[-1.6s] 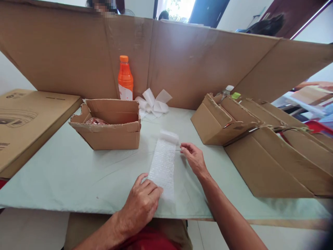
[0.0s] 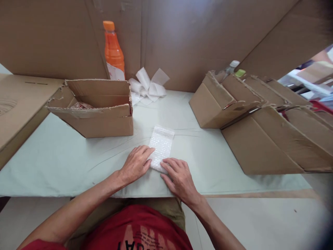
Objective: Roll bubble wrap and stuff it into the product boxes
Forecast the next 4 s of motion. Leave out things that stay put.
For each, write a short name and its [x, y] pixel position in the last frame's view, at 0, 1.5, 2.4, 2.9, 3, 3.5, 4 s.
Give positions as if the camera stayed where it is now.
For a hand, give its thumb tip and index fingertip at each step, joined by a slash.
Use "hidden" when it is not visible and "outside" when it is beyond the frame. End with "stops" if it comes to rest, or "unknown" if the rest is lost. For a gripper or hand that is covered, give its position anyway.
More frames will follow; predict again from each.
cardboard box with red snack packets: [96, 110] [96, 110] [98, 106] [91, 124] [86, 124] [73, 121] [105, 123]
strip of bubble wrap: [161, 149] [152, 163] [163, 150] [118, 109] [113, 115] [117, 121] [116, 117]
left hand: [149, 158]/[156, 151] [141, 165]/[137, 144] [82, 113]/[85, 90] [73, 143]/[73, 125] [69, 144]/[66, 125] [58, 148]/[10, 123] [85, 142]/[84, 133]
right hand: [164, 172]/[159, 165] [158, 168]/[156, 161] [165, 152]/[165, 153] [119, 109]/[122, 111] [118, 112]/[122, 117] [121, 110]/[123, 113] [132, 141]/[134, 130]

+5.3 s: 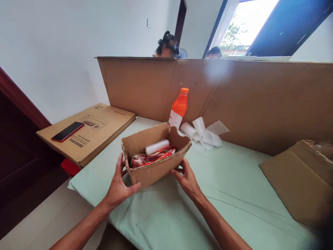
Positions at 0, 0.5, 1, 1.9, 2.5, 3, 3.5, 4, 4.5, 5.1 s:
cardboard box with red snack packets: [155, 157] [117, 115] [118, 112] [121, 109] stops
cardboard box with two red and gold snack bags: [299, 181] [299, 181] [299, 181] [299, 181] outside [239, 193] [185, 183] [185, 155] stops
strip of bubble wrap: hidden hidden hidden hidden hidden hidden hidden hidden [219, 139] [239, 157]
left hand: [141, 181]/[122, 153] [116, 129]/[96, 116] unknown
right hand: [172, 167]/[176, 154] [151, 164]/[149, 151] [152, 163]/[149, 154] [160, 235]/[159, 215] outside [275, 226]/[259, 218] [234, 217]/[219, 208] [218, 180]/[205, 171] [213, 152]/[211, 147] [250, 182]/[241, 182]

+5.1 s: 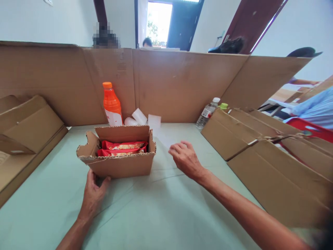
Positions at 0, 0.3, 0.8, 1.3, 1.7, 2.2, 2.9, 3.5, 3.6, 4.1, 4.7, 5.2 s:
strip of bubble wrap: [162, 135] [166, 160] [163, 191] [162, 192] [161, 191] [162, 204] [161, 203] [161, 206] [162, 206] [159, 209] [156, 229] [163, 241]
left hand: [110, 174]/[102, 165] [103, 188]/[84, 171] [156, 233]/[152, 202] [150, 221]/[150, 196] [154, 229]/[155, 207] [153, 234]/[154, 209] [149, 246]/[158, 216] [153, 231]/[152, 207] [153, 239]/[154, 213] [149, 214]/[148, 197] [154, 240]/[138, 203] outside/[144, 207]
right hand: [174, 151]/[170, 154] [180, 195]/[165, 192] [173, 235]/[166, 214] [181, 222]/[178, 208] [178, 228]/[169, 222] [181, 234]/[174, 223] [176, 238]/[166, 230] [174, 240]/[166, 228] [175, 238]/[166, 228] [173, 235]/[167, 220] [171, 241]/[166, 227] [170, 241]/[168, 234]

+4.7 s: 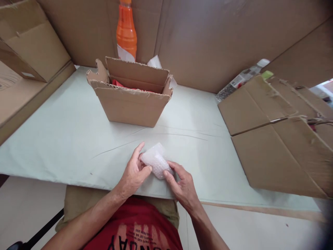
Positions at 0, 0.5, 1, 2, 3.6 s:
cardboard box with two red and gold snack bags: [131, 94] [131, 94] [131, 94] [140, 141] [145, 118]
strip of bubble wrap: [156, 160] [161, 166] [169, 159] hidden hidden
left hand: [153, 165]/[143, 143] [154, 174]/[149, 145] [138, 136]/[138, 112] [103, 162]/[118, 153] [119, 133]/[116, 122]
right hand: [166, 171]/[163, 163] [167, 169]/[166, 165] [171, 163]/[169, 161] unknown

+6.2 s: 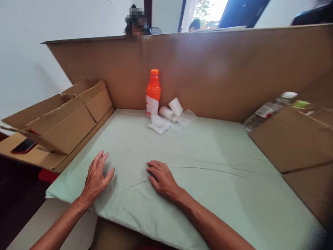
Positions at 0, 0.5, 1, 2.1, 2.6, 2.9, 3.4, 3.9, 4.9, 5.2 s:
cardboard box with white and blue pouches: [312, 194] [312, 194] hidden [206, 172] [194, 151] [195, 152] [190, 148] [187, 150] [181, 146] [181, 146]
strip of bubble wrap: [176, 107] [176, 107] [176, 107] [176, 107] [176, 107] [176, 107] [215, 123] [238, 162] [250, 173] [227, 206]
left hand: [112, 168]/[109, 154] [180, 205]/[187, 193] outside [166, 186]/[164, 161] [162, 166]/[162, 153] [161, 167]/[158, 150] [160, 166]/[159, 153] [162, 166]/[158, 157] [154, 156]/[147, 144] [157, 176]/[152, 158]
right hand: [151, 176]/[146, 170] [206, 209]/[200, 198] unknown

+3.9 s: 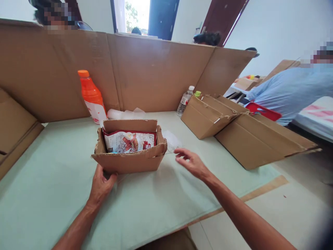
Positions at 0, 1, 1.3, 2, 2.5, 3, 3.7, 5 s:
cardboard box with white and blue pouches: [131, 147] [122, 147] stops
strip of bubble wrap: [172, 142] [179, 146] [169, 179] [163, 204] [160, 201] [160, 189] [159, 186] [166, 187]
left hand: [116, 171]/[111, 163] [105, 165]/[95, 154] [104, 187]/[94, 171] [162, 189]/[166, 180] [160, 188]/[166, 178] [149, 221]/[159, 189] [154, 205]/[156, 184] [111, 166]/[112, 148]
right hand: [177, 157]/[175, 151] [189, 149]/[191, 149] [176, 189]/[179, 191] outside [178, 228]/[167, 220] [173, 204]/[169, 203] [168, 203]/[160, 198] [175, 186]/[174, 180]

